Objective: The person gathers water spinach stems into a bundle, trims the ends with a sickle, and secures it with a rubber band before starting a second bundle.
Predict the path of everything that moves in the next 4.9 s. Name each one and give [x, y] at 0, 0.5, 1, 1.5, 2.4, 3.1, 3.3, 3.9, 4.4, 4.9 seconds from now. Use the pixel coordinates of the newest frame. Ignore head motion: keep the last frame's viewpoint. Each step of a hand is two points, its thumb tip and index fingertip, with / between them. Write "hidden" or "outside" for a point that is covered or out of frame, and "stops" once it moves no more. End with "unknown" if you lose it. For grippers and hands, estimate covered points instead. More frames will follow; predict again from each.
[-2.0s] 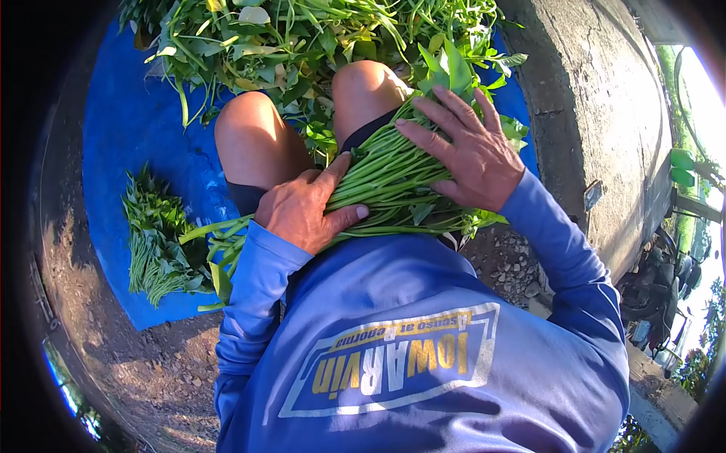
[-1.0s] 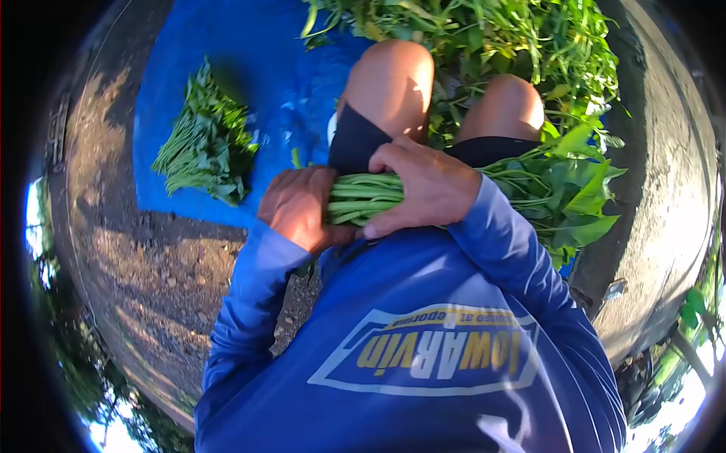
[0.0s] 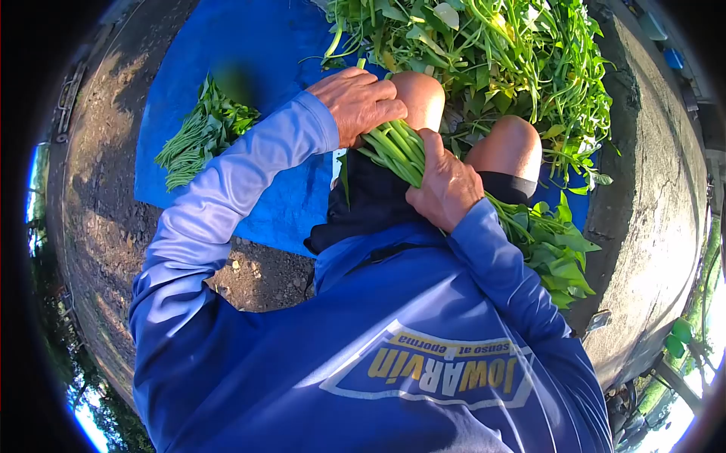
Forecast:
bundle of water spinach: [459, 193] [507, 177] hidden [498, 254] [465, 236] [463, 233] [464, 237] [482, 205] [462, 193] [469, 204]
left hand: [347, 135]/[400, 111] [500, 205]/[501, 90] unknown
right hand: [419, 190]/[425, 146] [486, 184]/[471, 102] [185, 358]/[156, 58] [563, 280]/[576, 269] [523, 250]/[525, 230] [519, 248]/[526, 224] [516, 250]/[520, 232] [552, 182]/[543, 167] [524, 170]/[510, 169] [621, 156]/[638, 153]

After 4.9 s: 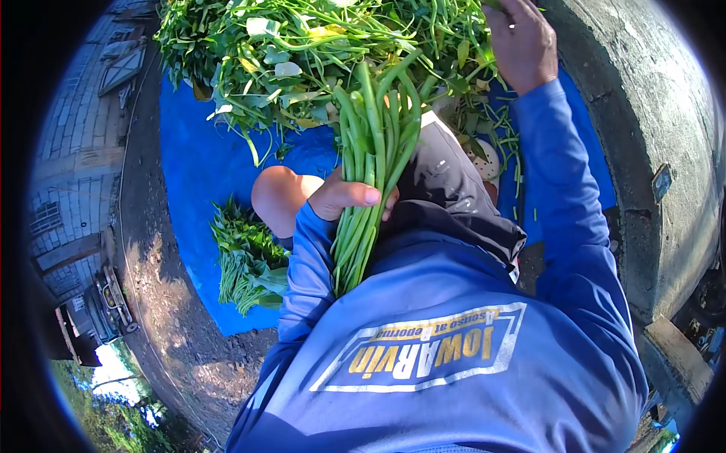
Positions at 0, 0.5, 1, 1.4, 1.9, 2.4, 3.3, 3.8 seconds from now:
bundle of water spinach: [363, 215] [338, 208] [343, 214] [328, 236] [292, 238] [361, 214] [369, 199] [329, 196]
left hand: [374, 194]/[395, 175] [336, 173]/[363, 156] [359, 185]/[387, 169] [353, 191]/[316, 131] [295, 218]/[318, 189] [399, 179]/[403, 154] [403, 179]/[408, 158] [361, 158]/[363, 138]
right hand: [484, 20]/outside [370, 115]/[375, 114] [331, 110]/[325, 94] [297, 117]/[292, 82] [330, 125]/[335, 84] [355, 97]/[363, 62] [358, 102]/[395, 47] [435, 72]/[434, 32]

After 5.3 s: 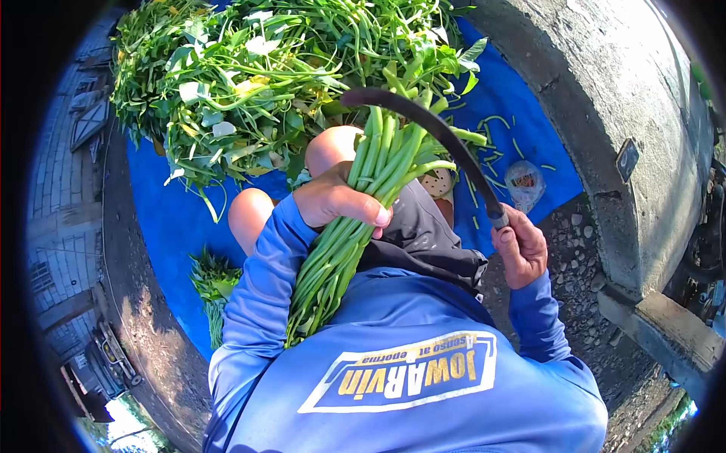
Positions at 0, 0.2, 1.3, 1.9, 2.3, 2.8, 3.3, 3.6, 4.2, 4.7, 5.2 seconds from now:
bundle of water spinach: [344, 232] [344, 230] [309, 228] [296, 239] [291, 236] [287, 255] [270, 249] [273, 250] [279, 267] [201, 319] [239, 366]
curved sickle: [456, 145] [440, 157] [473, 160] stops
left hand: [384, 217]/[396, 201] [387, 215]/[397, 201] [326, 185]/[346, 164] [313, 192]/[335, 174] [301, 200]/[327, 181] [301, 230]/[321, 196] [267, 214]/[295, 190] [275, 212]/[298, 193] [319, 218]/[292, 153] [184, 284]/[174, 252] [206, 342]/[190, 307]
right hand: [505, 232]/[492, 205] [495, 228]/[491, 204] [425, 146]/[425, 150] [326, 143]/[329, 133] [295, 133]/[306, 104] [253, 155]/[259, 120] [279, 171]/[300, 179] [277, 177]/[283, 166] [254, 162]/[259, 116] [200, 211]/[203, 144] [473, 213]/[474, 210]

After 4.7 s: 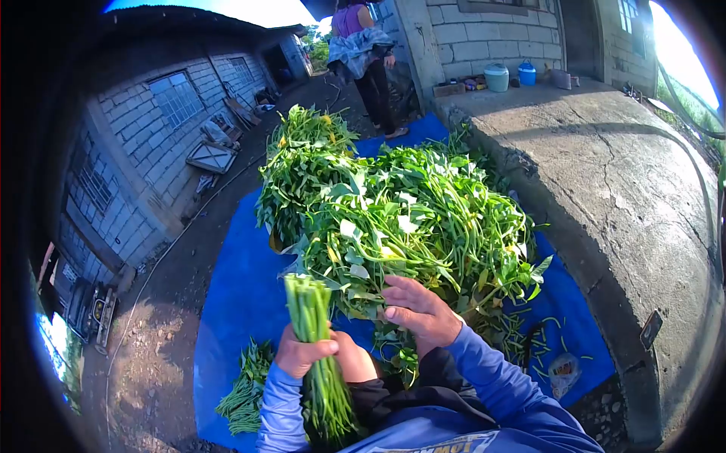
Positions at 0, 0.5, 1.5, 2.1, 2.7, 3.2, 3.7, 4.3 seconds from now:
bundle of water spinach: [321, 374] [309, 423] [418, 387] [411, 394] [405, 393] [411, 384] [427, 386] [433, 385]
red rubber band: hidden hidden hidden hidden hidden hidden [418, 344] [471, 335]
left hand: [332, 346]/[327, 325] [303, 391]/[299, 365] [450, 381]/[449, 365] [438, 388]/[439, 375] [433, 384]/[437, 364] [417, 323]/[439, 337] [430, 347]/[421, 353] [449, 334]/[437, 358]
right hand: [390, 313]/[389, 280] [518, 388]/[518, 387] [562, 373]/[564, 370] [515, 359]/[508, 344] [415, 360]/[421, 341] [425, 361]/[426, 337] [438, 372]/[449, 350] [517, 360]/[492, 340]

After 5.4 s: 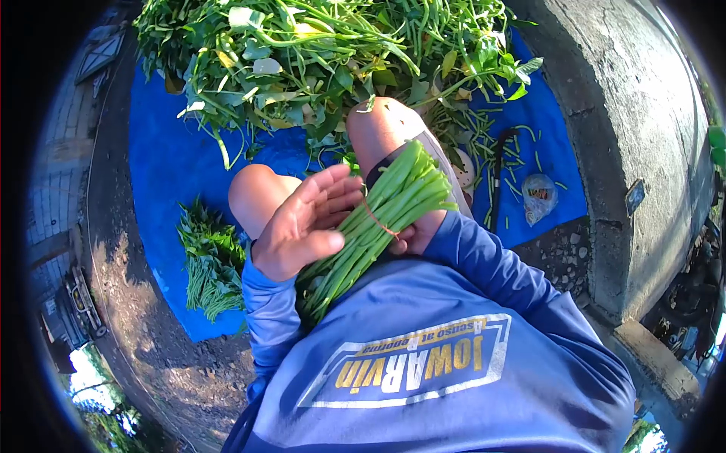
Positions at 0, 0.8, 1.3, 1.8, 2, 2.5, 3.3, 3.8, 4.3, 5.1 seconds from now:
bundle of water spinach: [361, 238] [341, 243] [343, 241] [321, 245] [314, 250] [290, 246] [272, 242] [134, 368] [235, 349] [193, 268]
red rubber band: [380, 221] [373, 200] [370, 195] [310, 222] [298, 226] [239, 220] [217, 241] [112, 389] [203, 379] hidden
left hand: [341, 233]/[348, 170] [390, 232]/[352, 207] [389, 230]/[350, 203] [327, 255]/[342, 211] [304, 264]/[333, 230] [281, 252]/[269, 204] [262, 295]/[223, 214] [109, 377]/[104, 367] [203, 368]/[205, 361] [133, 208]/[135, 203]
right hand: [393, 178]/[375, 194] [412, 160]/[413, 162] [399, 145]/[405, 138] [325, 179]/[324, 92] [260, 169]/[266, 92] [216, 170]/[245, 78] [155, 214]/[161, 138] [249, 259]/[236, 235] [391, 107]/[386, 102] [213, 210]/[195, 172]

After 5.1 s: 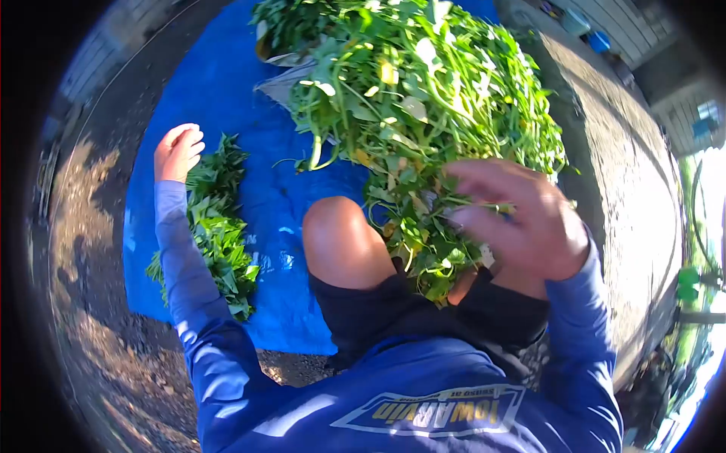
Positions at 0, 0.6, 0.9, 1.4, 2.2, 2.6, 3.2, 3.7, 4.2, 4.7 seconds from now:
single water spinach stem: hidden hidden hidden [546, 91] [461, 86] [479, 90] [438, 53] [407, 35] [447, 61] [495, 61]
left hand: [193, 129]/[193, 126] [462, 64]/[446, 66] [452, 69]/[441, 72] [519, 89]/[511, 90] [472, 71]/[471, 81] [492, 80]/[491, 93] [447, 54]/[445, 52] [416, 38]/[412, 46] [454, 58]/[450, 70] [504, 85]/[497, 90]
right hand: [474, 225]/[468, 180] [536, 110]/[535, 108] [479, 103]/[478, 101] [553, 81]/[544, 82] [519, 162]/[518, 154] [481, 164]/[472, 154] [492, 139]/[490, 132] [452, 101]/[449, 100] [542, 104]/[527, 84] [515, 129]/[520, 111]

